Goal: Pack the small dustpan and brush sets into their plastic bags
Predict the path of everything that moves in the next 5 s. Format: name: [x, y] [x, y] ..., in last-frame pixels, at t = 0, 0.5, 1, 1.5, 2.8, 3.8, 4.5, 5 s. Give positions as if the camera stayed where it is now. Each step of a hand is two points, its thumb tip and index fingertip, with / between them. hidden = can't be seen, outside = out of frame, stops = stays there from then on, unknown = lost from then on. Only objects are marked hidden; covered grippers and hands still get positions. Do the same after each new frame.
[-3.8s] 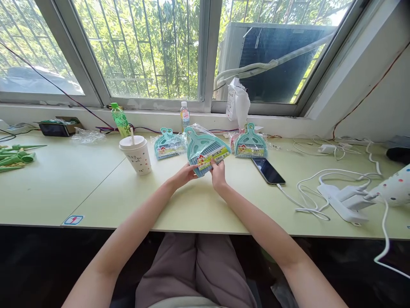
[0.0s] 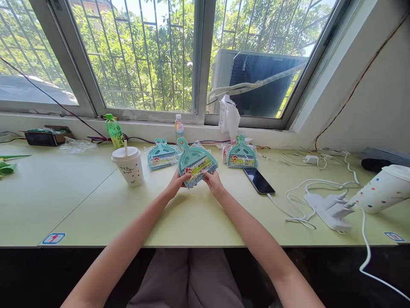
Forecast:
teal dustpan and brush set: [195, 163] [196, 164] [190, 167] [190, 170] [199, 164] [245, 154] [237, 155] [243, 154]
clear plastic bag: [196, 162] [196, 163] [190, 168] [190, 171] [199, 166] [246, 155] [237, 156] [243, 155]
left hand: [194, 174]/[190, 168] [193, 174]/[191, 168] [178, 170]/[180, 165] [183, 173]/[184, 171] [189, 173]/[187, 168] [194, 181]/[193, 179] [191, 180]/[189, 178] [188, 178]/[184, 175]
right hand: [200, 170]/[205, 167] [201, 169]/[203, 166] [203, 175]/[206, 159] [204, 168]/[203, 169] [210, 172]/[213, 167] [256, 161]/[258, 157] [240, 162]/[240, 150] [202, 164]/[202, 160]

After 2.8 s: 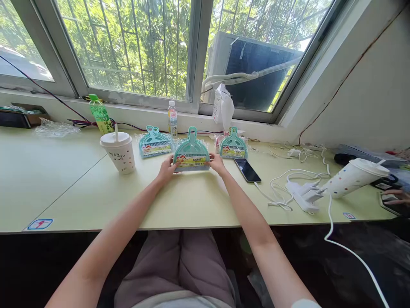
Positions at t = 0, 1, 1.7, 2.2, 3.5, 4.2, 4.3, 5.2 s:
teal dustpan and brush set: [192, 154] [236, 146] [227, 146] [234, 145] stops
clear plastic bag: [192, 156] [236, 147] [227, 147] [234, 146] stops
small teal dustpan: [191, 145] [191, 145] [191, 145] [188, 146] [189, 155] [197, 163] [200, 163] [214, 154]
small teal brush: [191, 145] [191, 145] [191, 145] [188, 145] [188, 153] [196, 162] [198, 161] [213, 153]
colorful paper label: hidden [188, 150] [188, 150] [187, 149] [192, 165] [203, 168] [206, 169] [220, 159]
clear plastic bag: [192, 146] [192, 146] [192, 146] [189, 147] [190, 157] [192, 161] [190, 160] [183, 158]
left hand: [182, 162]/[180, 157] [187, 169]/[186, 168] [184, 169]/[182, 167] [181, 167]/[177, 164] [180, 162]/[176, 151] [177, 155]/[179, 156] [175, 153]/[175, 151] [172, 156]/[174, 158]
right hand: [202, 161]/[206, 156] [246, 152]/[248, 149] [231, 153]/[232, 141] [194, 154]/[195, 150] [201, 168]/[198, 170] [206, 164]/[212, 156] [208, 164]/[213, 156] [223, 157]/[228, 152]

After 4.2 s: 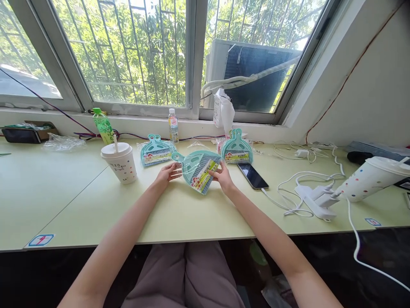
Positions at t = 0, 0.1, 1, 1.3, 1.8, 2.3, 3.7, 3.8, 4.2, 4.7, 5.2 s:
small teal dustpan: [199, 169] [201, 169] [216, 160] [215, 160] [203, 171] [199, 170] [184, 164] [179, 162] [180, 165] [186, 177] [187, 173]
small teal brush: [197, 169] [200, 168] [215, 158] [214, 159] [202, 170] [198, 169] [207, 187] [209, 183] [238, 166] [190, 173] [190, 173]
colorful paper label: [204, 175] [207, 175] [222, 164] [221, 165] [211, 176] [210, 179] hidden hidden [221, 185] stops
clear plastic bag: [193, 169] [190, 167] [183, 165] [152, 147] [152, 153] stops
left hand: [177, 163]/[180, 163] [175, 161]/[176, 158] [173, 164]/[175, 165] [158, 159]/[154, 153] [159, 157]/[159, 156] [191, 175]/[189, 169] [169, 163]/[172, 157] [161, 159]/[164, 156] [164, 160]/[168, 159] [185, 170]/[187, 165] [190, 170]/[187, 157]
right hand: [208, 171]/[214, 162] [209, 170]/[215, 161] [226, 162]/[231, 156] [224, 163]/[229, 158] [214, 170]/[217, 164] [213, 174]/[213, 165] [209, 167]/[207, 176] [215, 164]/[212, 173] [251, 158]/[245, 161] [199, 165]/[197, 167] [197, 160]/[196, 162]

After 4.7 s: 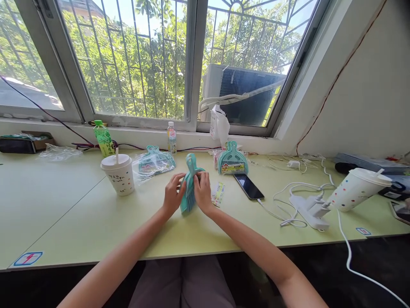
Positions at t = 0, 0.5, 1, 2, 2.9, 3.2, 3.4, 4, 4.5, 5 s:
small teal dustpan: [186, 188] [186, 185] [194, 194] [193, 197] [186, 181] [184, 181] [184, 182] [188, 182] [189, 183] [185, 179]
small teal brush: [190, 185] [190, 184] [194, 189] [193, 193] [184, 179] [183, 180] [183, 180] [187, 180] [188, 180] [184, 176]
colorful paper label: [218, 194] [218, 194] [218, 194] [218, 194] [218, 194] [224, 200] [220, 200] [202, 196] [199, 195] [193, 187]
left hand: [185, 182]/[187, 176] [190, 182]/[187, 169] [192, 183]/[191, 175] [192, 183]/[189, 181] [184, 181]/[179, 176] [183, 181]/[178, 176] [183, 181]/[178, 176] [187, 183]/[183, 176] [189, 186]/[185, 177] [186, 185]/[179, 175]
right hand: [198, 176]/[196, 178] [196, 172]/[195, 173] [195, 173]/[195, 170] [193, 178]/[195, 175] [217, 188]/[218, 181] [216, 190]/[216, 185] [214, 190]/[217, 187] [202, 181]/[204, 180] [200, 179]/[203, 179] [229, 163]/[223, 176]

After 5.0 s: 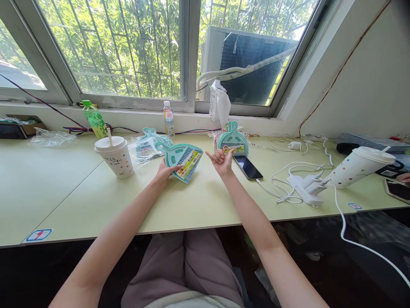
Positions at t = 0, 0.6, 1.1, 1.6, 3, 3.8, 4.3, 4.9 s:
small teal dustpan: [183, 161] [182, 161] [182, 161] [182, 161] [184, 159] [200, 151] [203, 152] [193, 158]
small teal brush: [181, 158] [181, 159] [181, 158] [181, 159] [183, 158] [199, 149] [202, 151] [192, 156]
colorful paper label: [188, 165] [188, 165] [188, 165] [187, 165] [187, 163] [203, 153] [205, 155] [196, 159]
clear plastic bag: [146, 149] [146, 149] [146, 149] [146, 149] [146, 149] [161, 154] [170, 158] [163, 159]
left hand: [183, 166]/[176, 158] [184, 167]/[176, 158] [183, 166]/[176, 157] [184, 166]/[176, 157] [180, 159]/[179, 156] [158, 158]/[167, 156] [170, 165]/[175, 163] [158, 159]/[161, 158]
right hand: [228, 143]/[222, 157] [244, 143]/[231, 156] [245, 143]/[232, 156] [278, 140]/[255, 154] [192, 165]/[196, 158] [206, 157]/[210, 151] [209, 157]/[213, 151] [202, 162]/[204, 155]

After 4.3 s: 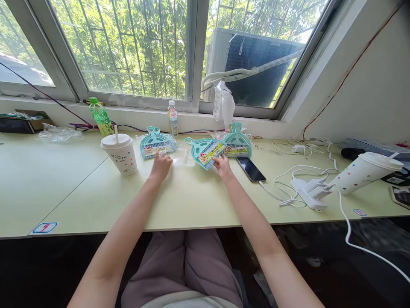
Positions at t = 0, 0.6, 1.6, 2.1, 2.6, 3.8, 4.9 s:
small teal dustpan: [206, 152] [197, 157] [194, 151] [195, 152] [196, 150] [192, 151] [170, 167]
small teal brush: [206, 151] [196, 155] [193, 148] [193, 149] [195, 148] [191, 148] [169, 166]
colorful paper label: [211, 154] [204, 158] [201, 155] [200, 158] [200, 155] [197, 157] [179, 173]
clear plastic bag: [174, 157] [167, 157] [181, 141] [192, 148] [195, 148] [192, 149] [171, 168]
left hand: [174, 164]/[179, 162] [162, 157]/[165, 156] [167, 145]/[156, 138] [185, 160]/[190, 160] [193, 166]/[193, 159] [189, 160]/[191, 156] [173, 156]/[189, 159]
right hand: [213, 157]/[217, 151] [206, 162]/[208, 155] [201, 160]/[202, 156] [198, 161]/[201, 158] [201, 161]/[203, 157] [199, 161]/[201, 157] [185, 177]/[182, 168]

